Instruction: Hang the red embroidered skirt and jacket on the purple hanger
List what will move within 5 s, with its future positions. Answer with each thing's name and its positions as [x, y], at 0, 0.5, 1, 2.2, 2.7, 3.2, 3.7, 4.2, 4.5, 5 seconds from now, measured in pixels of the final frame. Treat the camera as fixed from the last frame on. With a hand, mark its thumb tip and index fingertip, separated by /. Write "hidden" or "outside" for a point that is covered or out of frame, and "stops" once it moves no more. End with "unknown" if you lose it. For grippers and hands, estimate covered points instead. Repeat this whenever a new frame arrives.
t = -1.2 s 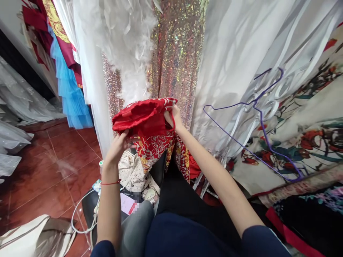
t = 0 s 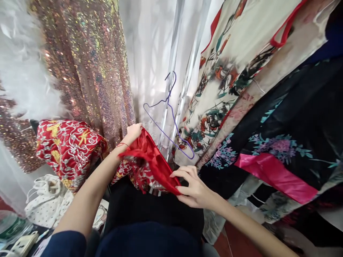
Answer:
red embroidered skirt: [149, 164] [161, 157] [171, 160] [163, 145] [163, 146] [158, 141] [161, 145] [162, 145] [161, 142] [165, 136]
left hand: [142, 128]/[143, 129] [148, 118]/[147, 125] [150, 121]/[148, 124] [143, 128]/[141, 130] unknown
right hand: [177, 188]/[178, 190] [198, 166]/[198, 167] [217, 147]/[213, 149] [178, 118]/[176, 120] [179, 123]/[179, 124] [180, 123]/[181, 125] [185, 125]/[185, 127] [186, 126]/[186, 129] [187, 126]/[185, 128] [199, 122]/[194, 123]

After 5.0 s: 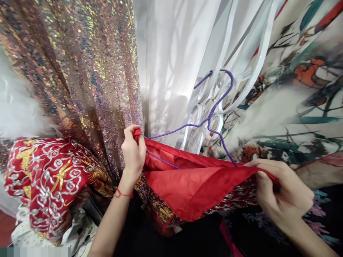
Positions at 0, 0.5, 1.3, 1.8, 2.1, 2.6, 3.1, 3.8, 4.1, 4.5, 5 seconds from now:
red embroidered skirt: [190, 187] [201, 180] [187, 184] [183, 188] [186, 187] [185, 190] [181, 192] [178, 184] [180, 185] [201, 181] [191, 178]
left hand: [139, 136]/[138, 128] [145, 138]/[152, 133] [147, 132]/[146, 131] [136, 145]/[144, 125] [148, 142]/[151, 124] [155, 157]/[153, 129] [140, 152]/[144, 136] [145, 147]/[136, 140] [143, 148]/[134, 146] [140, 153]/[133, 146] [140, 173]/[139, 168]
right hand: [260, 170]/[250, 171] [275, 163]/[270, 149] [187, 152]/[189, 149] [175, 144]/[172, 144] [172, 143]/[167, 139] [157, 142]/[155, 143] [159, 146]/[158, 146] [166, 115]/[165, 106] [161, 120]/[156, 108] [153, 158]/[146, 154] [149, 182]/[150, 184]

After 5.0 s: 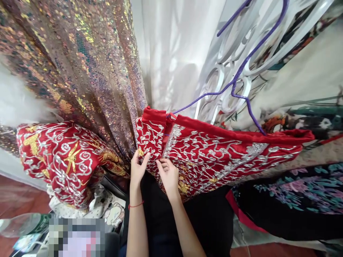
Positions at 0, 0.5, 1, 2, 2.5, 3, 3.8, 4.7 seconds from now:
red embroidered skirt: [201, 153] [203, 155] [205, 155] [206, 157] [206, 158] [206, 159] [201, 155] [198, 160]
left hand: [149, 152]/[146, 148] [149, 156]/[145, 151] [157, 165]/[154, 163] [162, 168]/[164, 163] [161, 165]/[163, 164] [163, 166]/[162, 166] [163, 171]/[164, 165] [165, 177]/[172, 183]
right hand: [158, 160]/[159, 162] [161, 160]/[161, 164] [161, 163]/[160, 167] [165, 128]/[162, 132] [160, 98]/[157, 109] [165, 139]/[156, 119] [152, 213]/[147, 199] [166, 164]/[161, 165]

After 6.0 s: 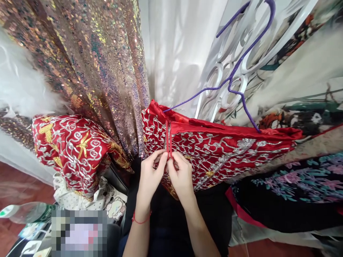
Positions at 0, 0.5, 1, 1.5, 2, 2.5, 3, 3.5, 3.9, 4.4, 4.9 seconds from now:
red embroidered skirt: [201, 153] [204, 152] [202, 152] [202, 152] [203, 148] [199, 148] [208, 144] [204, 150] [209, 148] [208, 151] [196, 148]
left hand: [167, 155]/[169, 153] [159, 154]/[152, 145] [160, 156]/[153, 154] [156, 155]/[158, 162] [159, 155]/[159, 149] [148, 146]/[150, 153] [155, 140]/[163, 138] [164, 132]/[165, 130] [170, 129]/[173, 126] [172, 130]/[169, 136] [159, 120]/[164, 120]
right hand: [171, 157]/[166, 162] [166, 157]/[168, 157] [165, 158]/[159, 158] [170, 156]/[170, 156] [185, 159]/[181, 155] [196, 157]/[191, 154] [182, 143]/[180, 136] [170, 136]/[164, 133] [172, 133]/[166, 130] [178, 131]/[175, 132] [191, 117]/[185, 121]

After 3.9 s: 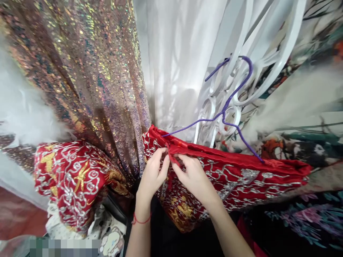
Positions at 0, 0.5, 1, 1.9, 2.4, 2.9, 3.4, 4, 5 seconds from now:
red embroidered skirt: [209, 180] [208, 184] [195, 180] [196, 190] [196, 185] [197, 182] [196, 181] [209, 179] [215, 179]
left hand: [168, 157]/[171, 153] [171, 158]/[168, 162] [157, 148]/[162, 147] [173, 167]/[166, 167] [153, 147]/[152, 149] [150, 139]/[148, 139] [154, 144]/[156, 144] [170, 150]/[166, 158] [173, 149]/[170, 155]
right hand: [171, 161]/[164, 157] [176, 160]/[174, 159] [189, 147]/[183, 149] [171, 159]/[162, 159] [183, 154]/[177, 154] [197, 155]/[193, 154] [198, 159]/[194, 155] [171, 157]/[172, 156] [182, 160]/[179, 161]

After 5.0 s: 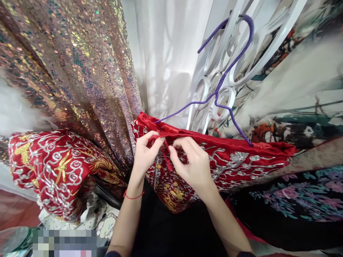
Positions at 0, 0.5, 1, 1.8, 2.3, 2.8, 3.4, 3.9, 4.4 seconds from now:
red embroidered skirt: [206, 164] [204, 165] [202, 166] [203, 164] [190, 172] [191, 172] [190, 169] [199, 165] [192, 174]
left hand: [165, 137]/[162, 143] [158, 136]/[158, 140] [159, 136]/[168, 142] [160, 137]/[158, 143] [162, 141]/[159, 143] [157, 142]/[156, 150] [161, 142]/[160, 151] [154, 142]/[157, 145] [149, 132]/[150, 133]
right hand: [173, 147]/[171, 148] [174, 130]/[170, 128] [161, 151]/[168, 151] [172, 145]/[177, 156] [178, 140]/[170, 138] [165, 137]/[154, 134] [162, 135]/[154, 135] [164, 149]/[163, 141] [177, 146]/[174, 151]

